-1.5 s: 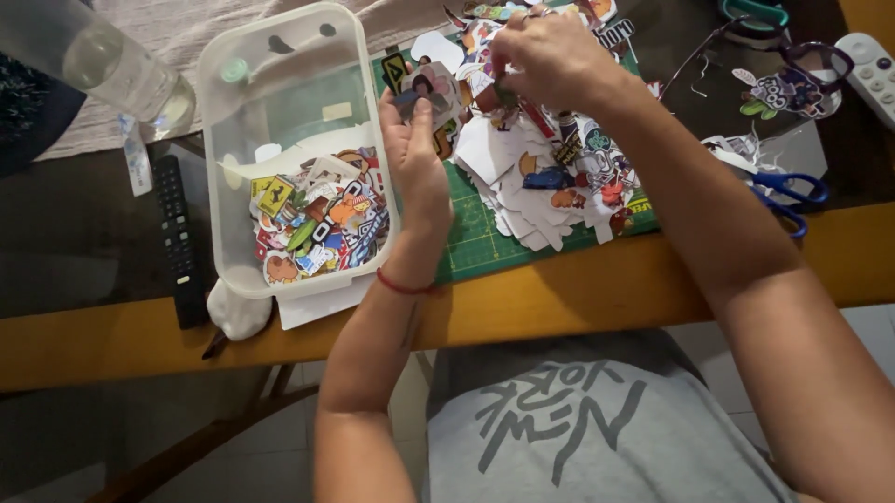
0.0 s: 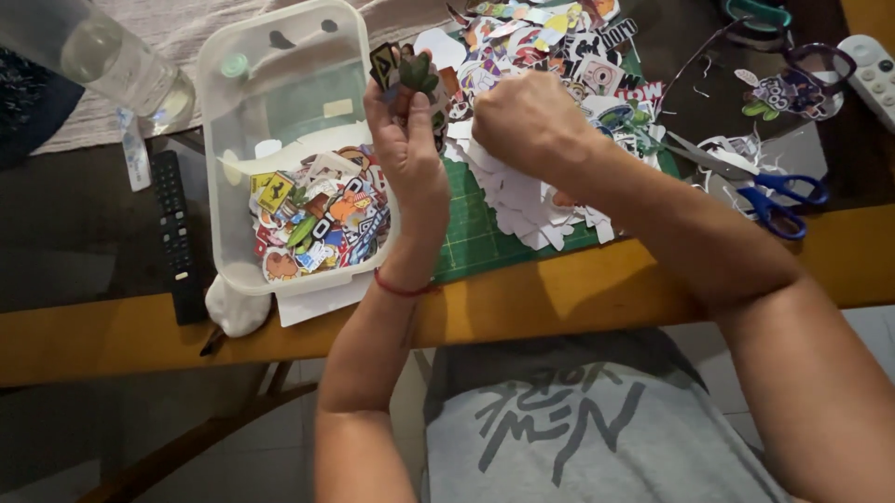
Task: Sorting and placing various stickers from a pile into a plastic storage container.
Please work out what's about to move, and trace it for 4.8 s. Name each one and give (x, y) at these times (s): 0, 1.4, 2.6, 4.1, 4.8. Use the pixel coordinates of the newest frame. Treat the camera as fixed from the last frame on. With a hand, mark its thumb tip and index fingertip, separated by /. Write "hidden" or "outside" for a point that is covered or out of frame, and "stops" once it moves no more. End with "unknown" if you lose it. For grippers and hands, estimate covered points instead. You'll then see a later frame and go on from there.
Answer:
bunch of stickers with potted cactus sticker: (411, 78) (428, 76) (291, 229) stops
left hand: (420, 99)/(399, 64) (433, 98)/(422, 61) (264, 219)/(257, 172) (270, 247)/(279, 177) (243, 214)/(265, 183)
right hand: (499, 110)/(514, 143) (499, 118)/(488, 122) (480, 121)/(476, 114) stops

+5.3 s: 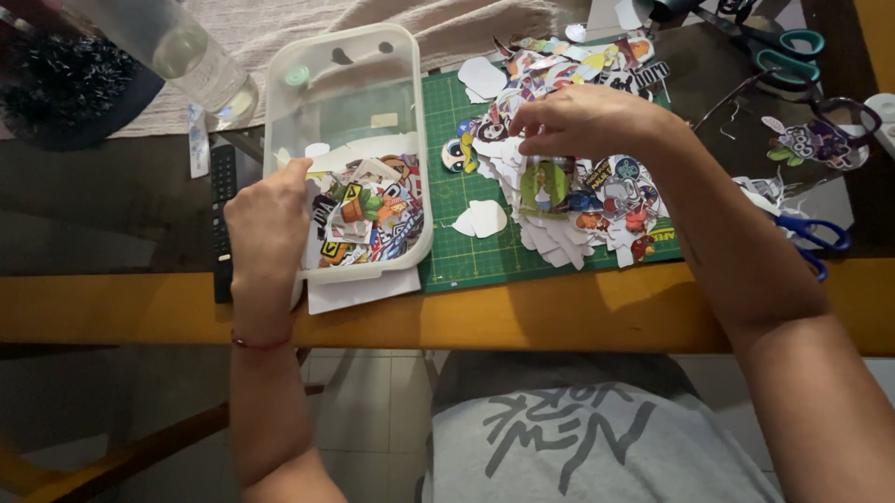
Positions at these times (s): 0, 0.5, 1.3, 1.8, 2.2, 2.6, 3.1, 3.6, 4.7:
left hand: (292, 187)/(306, 166) (310, 203)/(321, 171) (282, 202)/(304, 153) (333, 215)/(330, 194) (360, 208)/(334, 179) (324, 210)/(329, 180) (269, 202)/(273, 179) (323, 244)/(296, 242) (289, 196)/(298, 198)

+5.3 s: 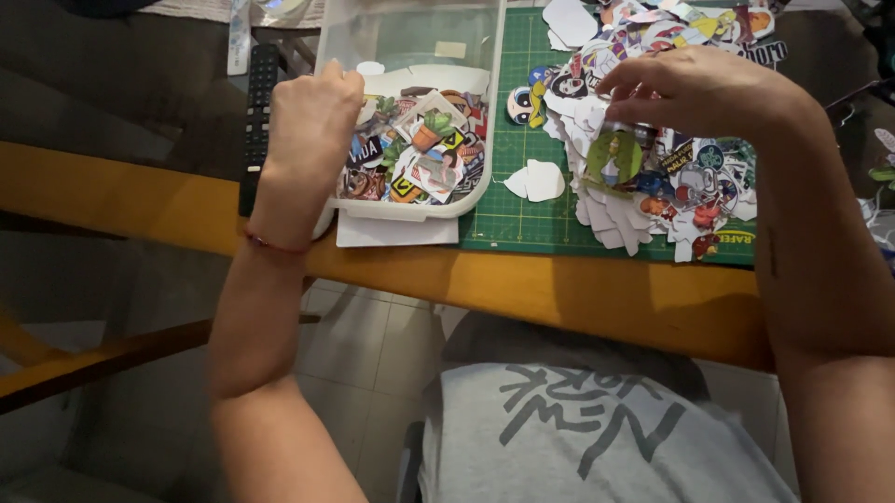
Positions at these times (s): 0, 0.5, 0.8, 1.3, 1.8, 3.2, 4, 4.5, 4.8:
left hand: (329, 113)/(344, 104) (352, 109)/(353, 118) (351, 118)/(353, 106) (350, 115)/(351, 103) (345, 94)/(343, 96) (346, 84)/(359, 94) (352, 106)/(373, 103) (356, 104)/(366, 115) (351, 101)/(370, 104)

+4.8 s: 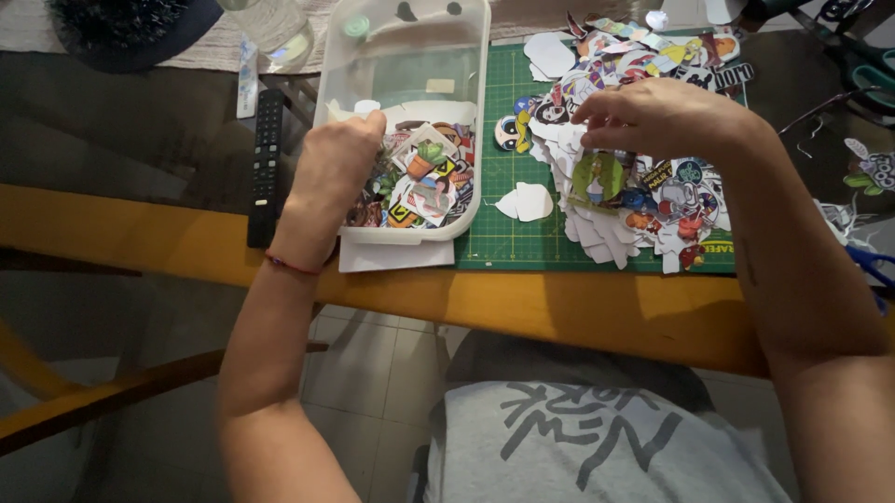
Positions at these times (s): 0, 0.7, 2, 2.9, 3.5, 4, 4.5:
left hand: (349, 137)/(366, 139) (382, 129)/(377, 133) (339, 143)/(360, 143) (339, 173)/(338, 155) (324, 137)/(326, 140) (374, 149)/(368, 139) (612, 168)/(626, 162)
right hand: (585, 141)/(581, 131) (585, 141)/(581, 131) (588, 141)/(581, 129) (587, 142)/(582, 134) (588, 142)/(580, 134) (595, 131)/(592, 121) (630, 96)/(615, 79)

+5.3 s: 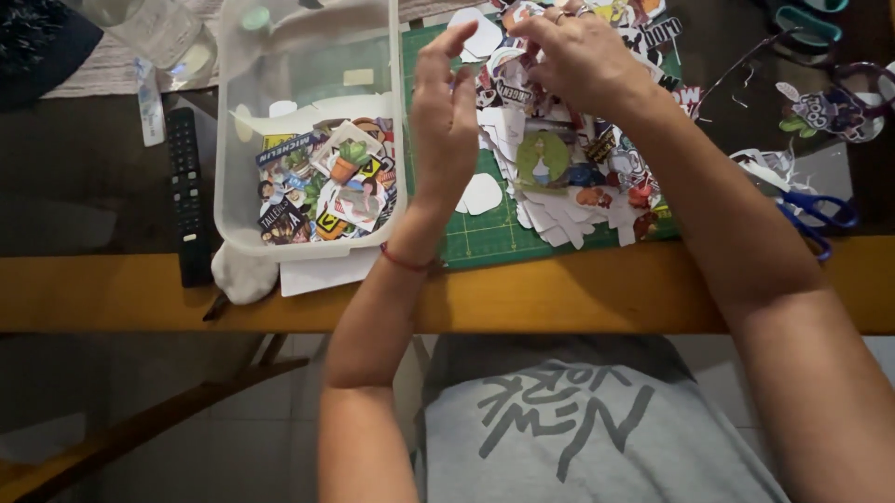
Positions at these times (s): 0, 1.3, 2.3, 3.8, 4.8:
bunch of stickers with red and black lettering: (468, 63) (460, 47) (482, 54) (496, 79) (490, 69)
round black sticker with white face: (485, 96) (485, 96) (512, 53) hidden hidden
left hand: (471, 80)/(470, 26) (457, 66)/(463, 38) (482, 76)/(495, 58) (494, 77)/(504, 71) (484, 71)/(492, 73)
right hand: (526, 71)/(510, 28) (504, 97)/(510, 86) (530, 58)/(527, 68) (531, 48)/(536, 41) (545, 165)/(560, 114)

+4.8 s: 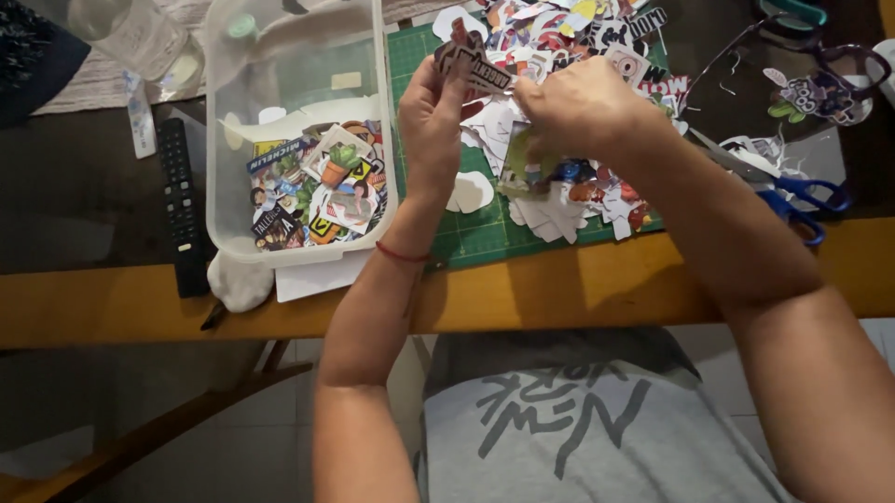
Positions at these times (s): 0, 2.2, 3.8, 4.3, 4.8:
green Homer Simpson sticker: (529, 161) (341, 177) stops
bunch of stickers with red and black lettering: (470, 68) (300, 179) stops
black and white graphic sticker: hidden hidden (546, 53) (513, 82) (522, 85)
left hand: (465, 70)/(474, 72) (478, 109)/(492, 80) (520, 85)/(509, 57) (499, 91)/(491, 51) (506, 91)/(502, 55)
right hand: (533, 161)/(545, 110) (606, 9)/(637, 0) (543, 17)/(538, 18) (545, 41)/(540, 36) (543, 73)/(547, 63)

